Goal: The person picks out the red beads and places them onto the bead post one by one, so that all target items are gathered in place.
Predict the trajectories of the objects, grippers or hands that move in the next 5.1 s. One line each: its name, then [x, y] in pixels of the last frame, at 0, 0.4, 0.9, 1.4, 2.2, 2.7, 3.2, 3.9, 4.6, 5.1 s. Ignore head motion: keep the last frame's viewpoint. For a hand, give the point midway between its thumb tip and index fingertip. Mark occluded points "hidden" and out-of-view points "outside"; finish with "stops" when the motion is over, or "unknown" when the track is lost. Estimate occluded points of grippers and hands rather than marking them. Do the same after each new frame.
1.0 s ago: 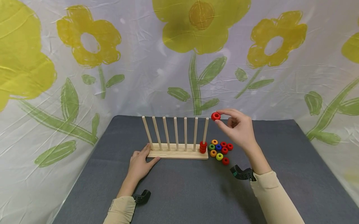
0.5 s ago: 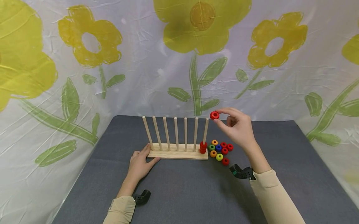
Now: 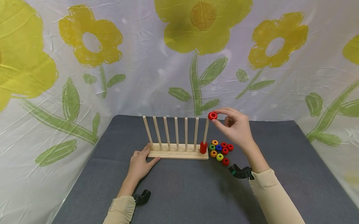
red bead: [213, 116] [211, 117] [209, 118] [208, 119] [205, 142] stops
right hand: [208, 117] [206, 118] [204, 119] [203, 120] [204, 121] [204, 122] [209, 127] [214, 137] [219, 149] [220, 154]

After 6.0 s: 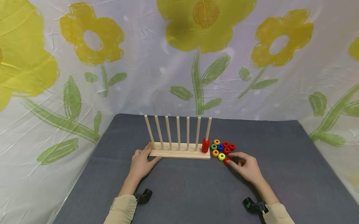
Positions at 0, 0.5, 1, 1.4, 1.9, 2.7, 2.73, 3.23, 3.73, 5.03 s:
red bead: [227, 161] [228, 161] [228, 161] [228, 160] [229, 160] [228, 157] [228, 157] [228, 155] [227, 154] [225, 148]
right hand: [222, 158] [221, 160] [222, 161] [222, 160] [222, 159] [222, 156] [222, 156] [222, 155] [221, 154] [217, 148]

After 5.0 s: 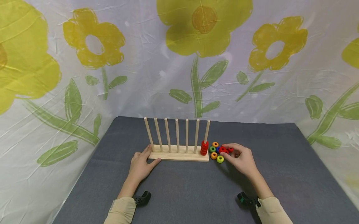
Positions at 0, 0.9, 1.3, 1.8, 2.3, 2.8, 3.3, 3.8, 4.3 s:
red bead: [223, 150] [222, 147] [222, 145] [221, 144] [221, 141] [220, 138] [220, 137] [219, 134] [219, 133]
right hand: [216, 150] [215, 146] [215, 144] [215, 144] [215, 140] [214, 138] [214, 136] [213, 134] [213, 133]

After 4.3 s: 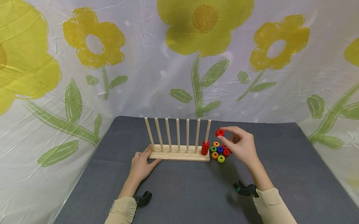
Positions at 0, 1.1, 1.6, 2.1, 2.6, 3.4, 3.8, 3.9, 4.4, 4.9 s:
red bead: [220, 133] [218, 129] [217, 128] [217, 125] [216, 122] [211, 118] [210, 120] [210, 120] [209, 121] [206, 140]
right hand: [214, 133] [212, 129] [212, 128] [211, 125] [209, 122] [205, 119] [204, 120] stops

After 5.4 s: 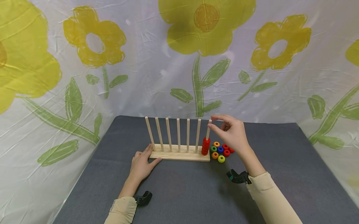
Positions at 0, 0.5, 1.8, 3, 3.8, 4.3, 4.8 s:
right hand: [204, 122] [207, 124] [220, 135] [226, 142] [227, 147] stops

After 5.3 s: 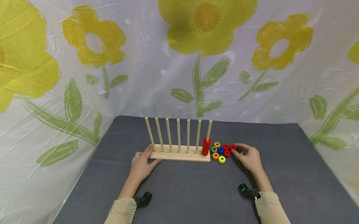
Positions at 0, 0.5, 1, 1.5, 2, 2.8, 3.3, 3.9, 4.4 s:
red bead: [233, 147] [233, 145] [233, 142] [234, 139] [234, 137] [235, 135] [234, 135] [227, 136] [224, 135]
right hand: [227, 147] [228, 144] [227, 141] [228, 139] [229, 137] [229, 135] [228, 135] [221, 136] [219, 135]

